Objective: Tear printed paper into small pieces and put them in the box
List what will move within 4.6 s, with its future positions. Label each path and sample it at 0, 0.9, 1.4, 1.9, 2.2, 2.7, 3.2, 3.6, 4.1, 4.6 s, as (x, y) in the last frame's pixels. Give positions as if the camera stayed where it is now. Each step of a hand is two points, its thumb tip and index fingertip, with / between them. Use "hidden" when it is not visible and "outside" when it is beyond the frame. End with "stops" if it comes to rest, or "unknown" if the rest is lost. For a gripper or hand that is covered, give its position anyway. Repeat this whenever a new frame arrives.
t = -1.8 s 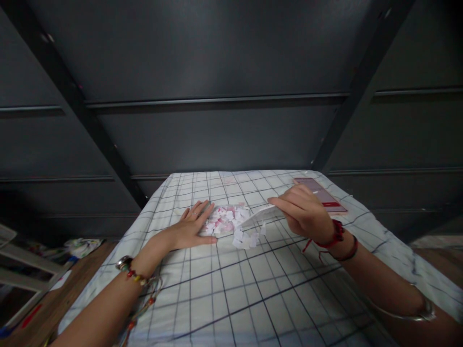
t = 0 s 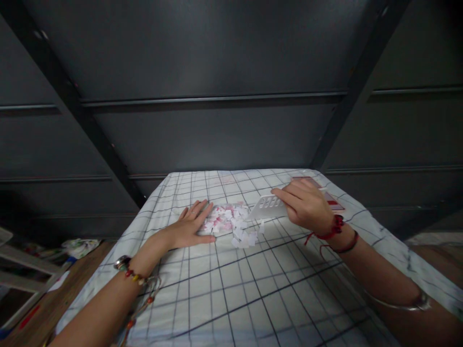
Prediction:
white slotted plastic scraper: (275, 207) (281, 203) (292, 196) (294, 205) (279, 212) (273, 212) (270, 213) (266, 217) (271, 226) (272, 225)
bunch of white paper scraps: (246, 236) (246, 236) (246, 236) (246, 236) (246, 236) (248, 238) (247, 239) (247, 241) (249, 249) (250, 251)
right hand: (289, 196)/(272, 195) (294, 193)/(278, 190) (300, 186)/(288, 182) (299, 190)/(290, 191) (292, 196)/(280, 196) (289, 204)/(271, 202) (289, 207)/(273, 208) (285, 209)/(270, 211) (287, 215)/(272, 216) (286, 211)/(274, 215)

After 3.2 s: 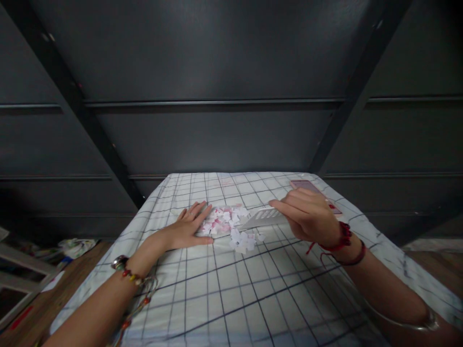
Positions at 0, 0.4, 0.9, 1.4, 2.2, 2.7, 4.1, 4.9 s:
white slotted plastic scraper: (268, 216) (264, 219) (268, 228) (269, 227) (262, 226) (262, 237) (271, 266) (261, 297)
bunch of white paper scraps: (245, 241) (244, 243) (246, 251) (248, 253) (248, 259) (248, 259) (256, 282) (251, 310)
left hand: (213, 242)/(212, 207) (213, 242)/(212, 207) (214, 243)/(212, 207) (214, 242)/(212, 207) (213, 242)/(211, 207) (211, 246)/(208, 206) (180, 273)/(182, 241) (179, 274)/(182, 244)
right hand: (286, 210)/(271, 210) (282, 212)/(268, 214) (284, 217)/(270, 219) (283, 214)/(271, 217) (279, 217)/(267, 218) (271, 223)/(260, 221) (296, 262)/(276, 252) (280, 282)/(266, 285)

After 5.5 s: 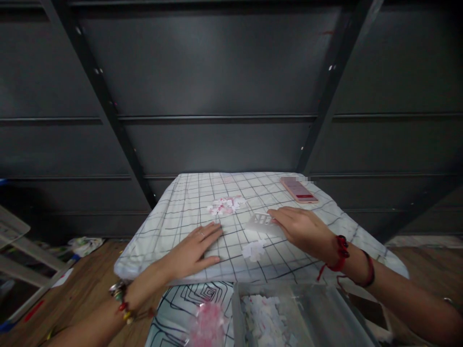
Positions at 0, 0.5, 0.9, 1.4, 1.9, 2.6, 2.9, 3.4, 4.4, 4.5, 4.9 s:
white slotted plastic scraper: (267, 225) (262, 262) (275, 276) (260, 198) (244, 193) (247, 197) (242, 197) (239, 198) (245, 198) stops
bunch of white paper scraps: (253, 251) (256, 274) (264, 317) hidden hidden hidden hidden hidden hidden hidden hidden
right hand: (277, 219)/(268, 219) (281, 251)/(273, 259) (294, 267)/(281, 267) (265, 190)/(259, 189) (251, 188)/(245, 189) (258, 195)/(248, 194) (253, 195)/(244, 196) (253, 196)/(242, 197) (258, 197)/(246, 193) stops

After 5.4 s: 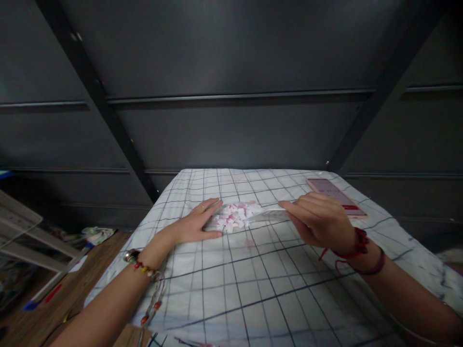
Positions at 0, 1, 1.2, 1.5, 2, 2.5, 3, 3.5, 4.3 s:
white slotted plastic scraper: (273, 215) (275, 222) (277, 221) (283, 222) (278, 216) (281, 225) (278, 222) (281, 221) (278, 217)
right hand: (294, 214)/(282, 211) (295, 220)/(280, 217) (294, 220)/(283, 221) (301, 220)/(289, 220) (296, 216)/(285, 215) (298, 222)/(288, 221) (293, 223)/(281, 218) (296, 223)/(284, 219) (293, 218)/(283, 215)

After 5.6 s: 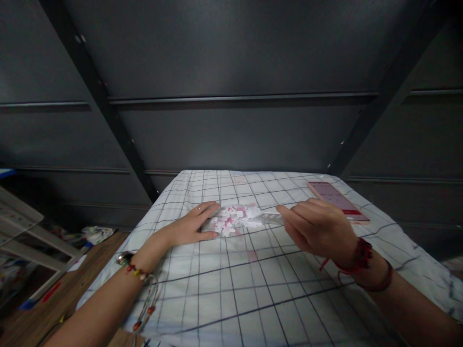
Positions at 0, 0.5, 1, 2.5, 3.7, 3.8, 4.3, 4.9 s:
white slotted plastic scraper: (273, 219) (263, 233) (265, 233) (276, 217) (297, 217) (298, 215) (299, 219) (295, 225)
right hand: (287, 220)/(278, 214) (281, 233)/(267, 228) (282, 235)/(266, 230) (292, 220)/(281, 214) (307, 208)/(300, 206) (310, 208)/(302, 205) (309, 210)/(302, 210) (310, 216)/(303, 218)

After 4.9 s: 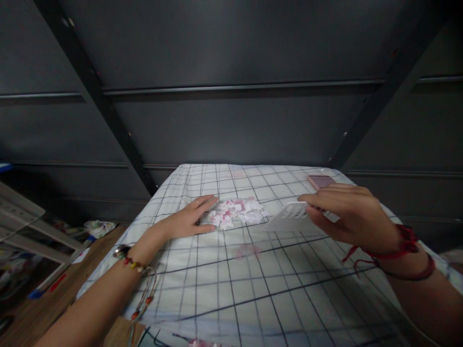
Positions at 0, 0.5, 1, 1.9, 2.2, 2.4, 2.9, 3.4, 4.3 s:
white slotted plastic scraper: (293, 218) (296, 224) (299, 200) (313, 211) (309, 223) (316, 222) (322, 230) (313, 220) (285, 260)
right hand: (309, 208)/(302, 210) (311, 210)/(305, 213) (306, 192)/(300, 190) (325, 194)/(321, 202) (320, 204)/(324, 217) (328, 202)/(334, 217) (326, 204)/(333, 215) (323, 199)/(319, 205) (310, 265)/(288, 252)

